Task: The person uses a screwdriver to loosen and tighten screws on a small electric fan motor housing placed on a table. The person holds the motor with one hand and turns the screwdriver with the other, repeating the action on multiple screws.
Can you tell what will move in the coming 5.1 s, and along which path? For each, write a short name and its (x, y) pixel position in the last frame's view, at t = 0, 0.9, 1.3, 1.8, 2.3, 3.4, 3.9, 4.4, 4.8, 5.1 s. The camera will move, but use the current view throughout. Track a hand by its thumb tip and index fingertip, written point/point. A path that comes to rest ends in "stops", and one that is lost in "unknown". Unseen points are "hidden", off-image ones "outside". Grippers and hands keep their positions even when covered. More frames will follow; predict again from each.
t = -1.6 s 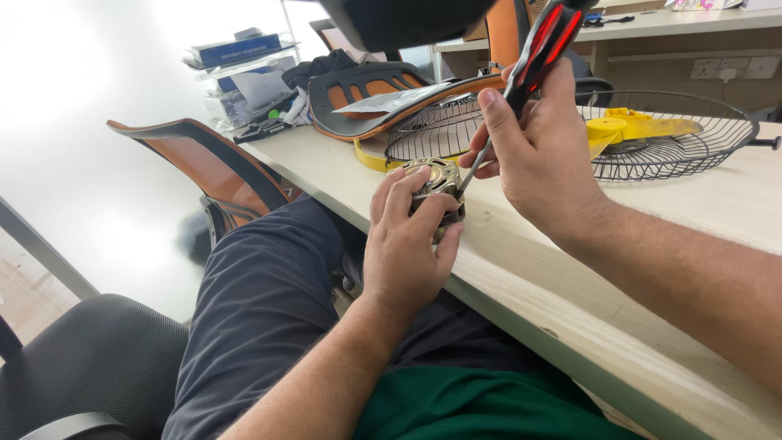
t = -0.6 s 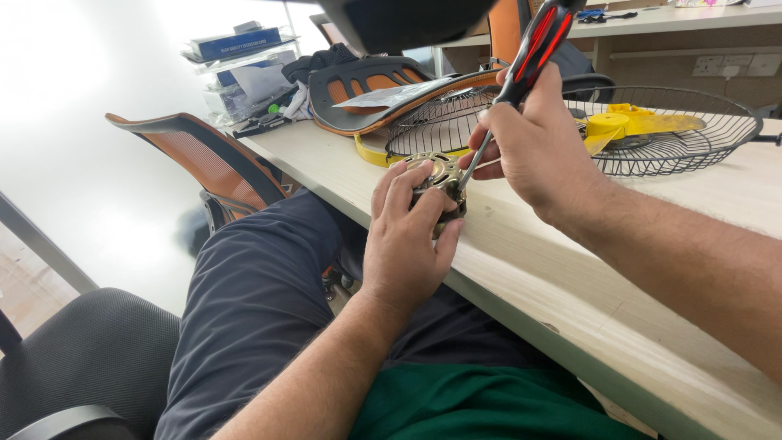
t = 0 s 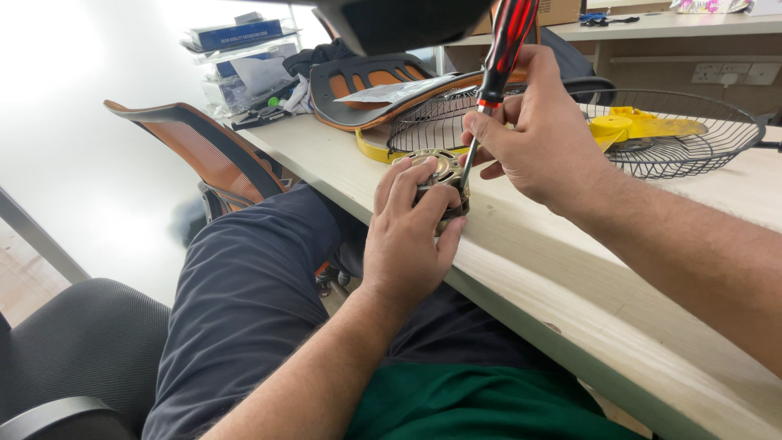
red and black screwdriver: (489, 101) (481, 99) (499, 108) (493, 103) (500, 108) (477, 98) (491, 91) (488, 94) (473, 95) (472, 95)
right hand: (470, 117)/(499, 68) (462, 132)/(473, 72) (468, 131)/(476, 99) (453, 116)/(466, 89) (466, 122)/(511, 84) (461, 120)/(484, 89) (494, 88)/(474, 83) (488, 83)/(490, 73) (454, 93)/(473, 58) (476, 85)/(474, 71)

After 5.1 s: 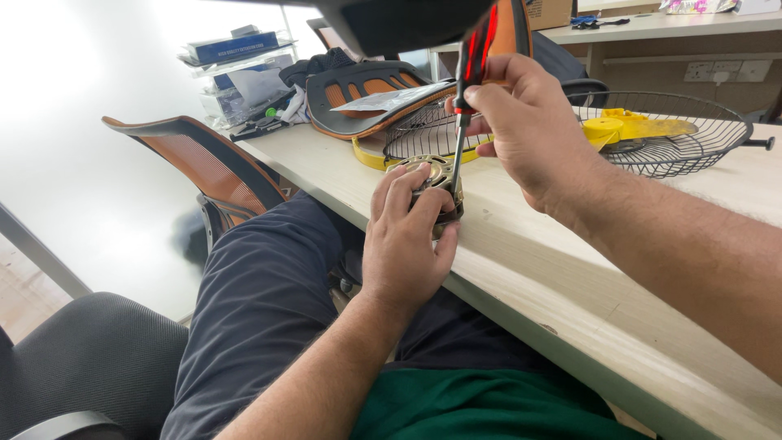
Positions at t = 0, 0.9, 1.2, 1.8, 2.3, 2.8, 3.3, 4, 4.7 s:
red and black screwdriver: (466, 101) (481, 97) (493, 101) (497, 102) (486, 100) (497, 99) (487, 103) (471, 100) (456, 101)
right hand: (469, 91)/(467, 78) (460, 96)/(469, 73) (493, 94)/(489, 78) (486, 95)/(488, 86) (486, 89)/(484, 83) (493, 72)/(488, 71) (482, 80)/(474, 67) (449, 108)/(456, 77) (439, 112)/(441, 94)

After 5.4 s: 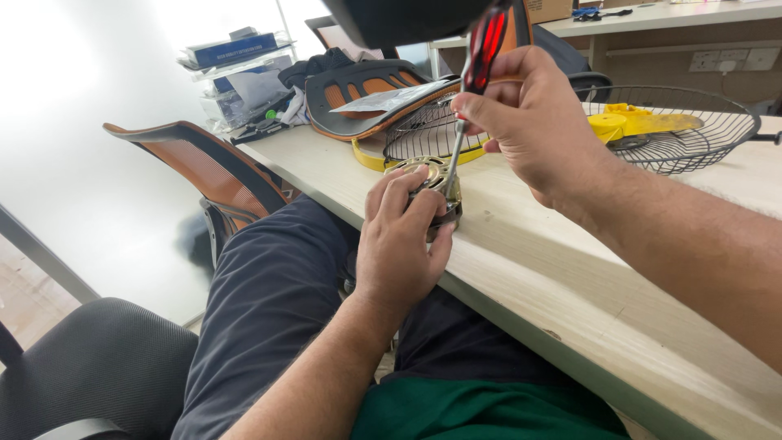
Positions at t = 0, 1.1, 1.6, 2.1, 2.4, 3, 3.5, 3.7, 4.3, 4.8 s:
red and black screwdriver: (468, 100) (504, 109) (513, 123) (515, 126) (510, 118) (523, 116) (498, 100) (500, 100) (479, 105) (471, 102)
right hand: (462, 97)/(484, 73) (492, 93)/(493, 91) (505, 104)/(502, 113) (507, 111)/(503, 119) (501, 99)/(500, 107) (512, 99)/(516, 103) (479, 86)/(485, 80) (483, 85)/(487, 83) (459, 111)/(484, 98) (463, 113)/(475, 80)

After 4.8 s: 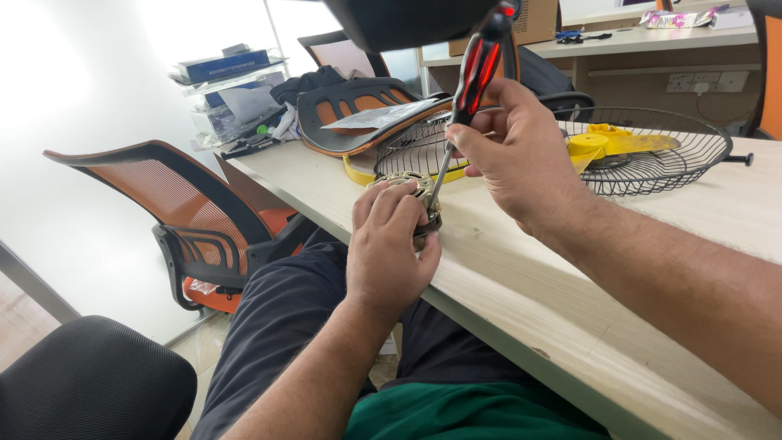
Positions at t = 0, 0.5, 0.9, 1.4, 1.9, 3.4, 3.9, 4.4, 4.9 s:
red and black screwdriver: (459, 121) (465, 121) (470, 123) (463, 124) (437, 123) (465, 111) (471, 108) stops
left hand: (429, 238)/(419, 223) (429, 236)/(417, 223) (429, 237)/(419, 224) (430, 237)/(420, 223) (430, 237)/(417, 223) (431, 234)/(426, 213) (432, 236)/(431, 212) (432, 237)/(422, 222) (433, 238)/(428, 217)
right hand: (452, 132)/(464, 100) (454, 129)/(472, 93) (453, 125)/(469, 90) (447, 128)/(458, 87) (433, 132)/(441, 102) (441, 109)/(457, 94) (453, 110)/(468, 81) (449, 109)/(466, 87) (451, 103)/(467, 92)

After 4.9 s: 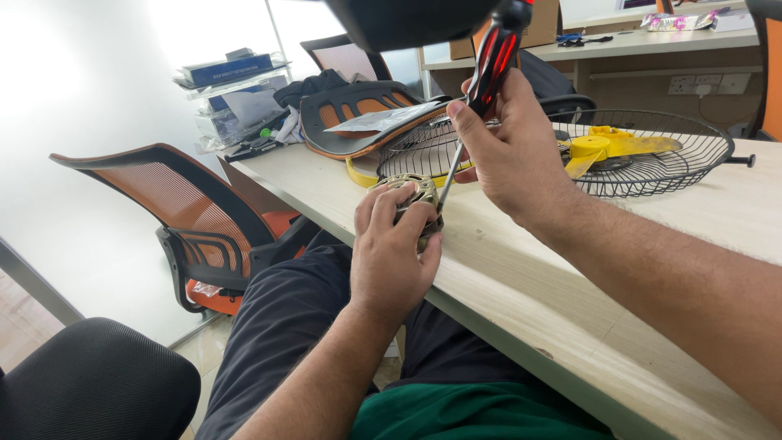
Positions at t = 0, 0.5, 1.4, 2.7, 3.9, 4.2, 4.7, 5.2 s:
red and black screwdriver: (474, 108) (469, 117) (474, 118) (466, 126) (498, 168) (495, 167) (506, 168) (516, 168)
right hand: (453, 105)/(469, 95) (448, 119)/(472, 100) (453, 108)/(478, 92) (459, 136)/(469, 95) (487, 172)/(485, 159) (482, 175)/(488, 163) (491, 168)/(497, 158) (497, 170)/(504, 158)

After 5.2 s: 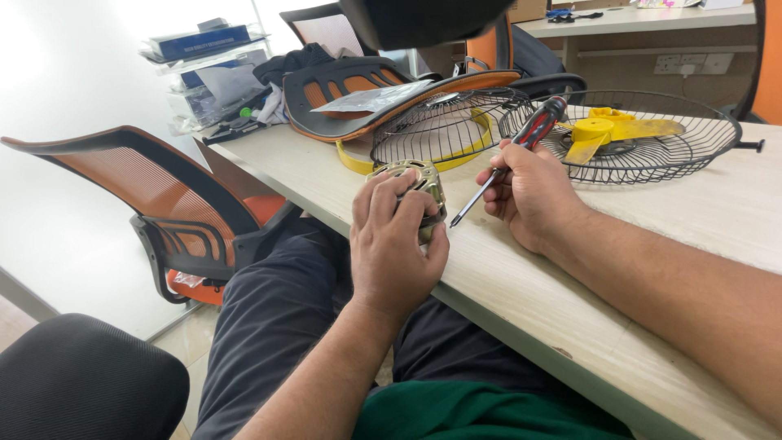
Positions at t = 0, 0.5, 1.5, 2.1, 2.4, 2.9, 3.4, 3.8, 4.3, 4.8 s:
red and black screwdriver: (513, 152) (516, 151) (519, 150) (535, 122) (527, 89) (522, 68) (570, 77) (644, 76) (661, 68) (615, 67)
metal fan motor housing: (413, 196) (412, 194) (397, 197) (394, 196) (412, 186) (463, 195) (485, 204) (531, 203) stops
left hand: (438, 229)/(430, 214) (437, 226)/(426, 212) (482, 212)/(477, 184) (480, 215)/(473, 182) (438, 181)/(407, 155) (485, 192)/(447, 160) (521, 187)/(467, 175) (571, 190)/(519, 171) (565, 191)/(522, 166) (568, 191)/(520, 162)
right hand: (495, 154)/(501, 141) (499, 145)/(502, 138) (516, 127)/(498, 125) (523, 112)/(527, 95) (517, 88)/(538, 58) (508, 45)/(526, 17) (559, 71)/(578, 46) (632, 69)/(666, 37) (643, 58)/(674, 38) (601, 50)/(638, 28)

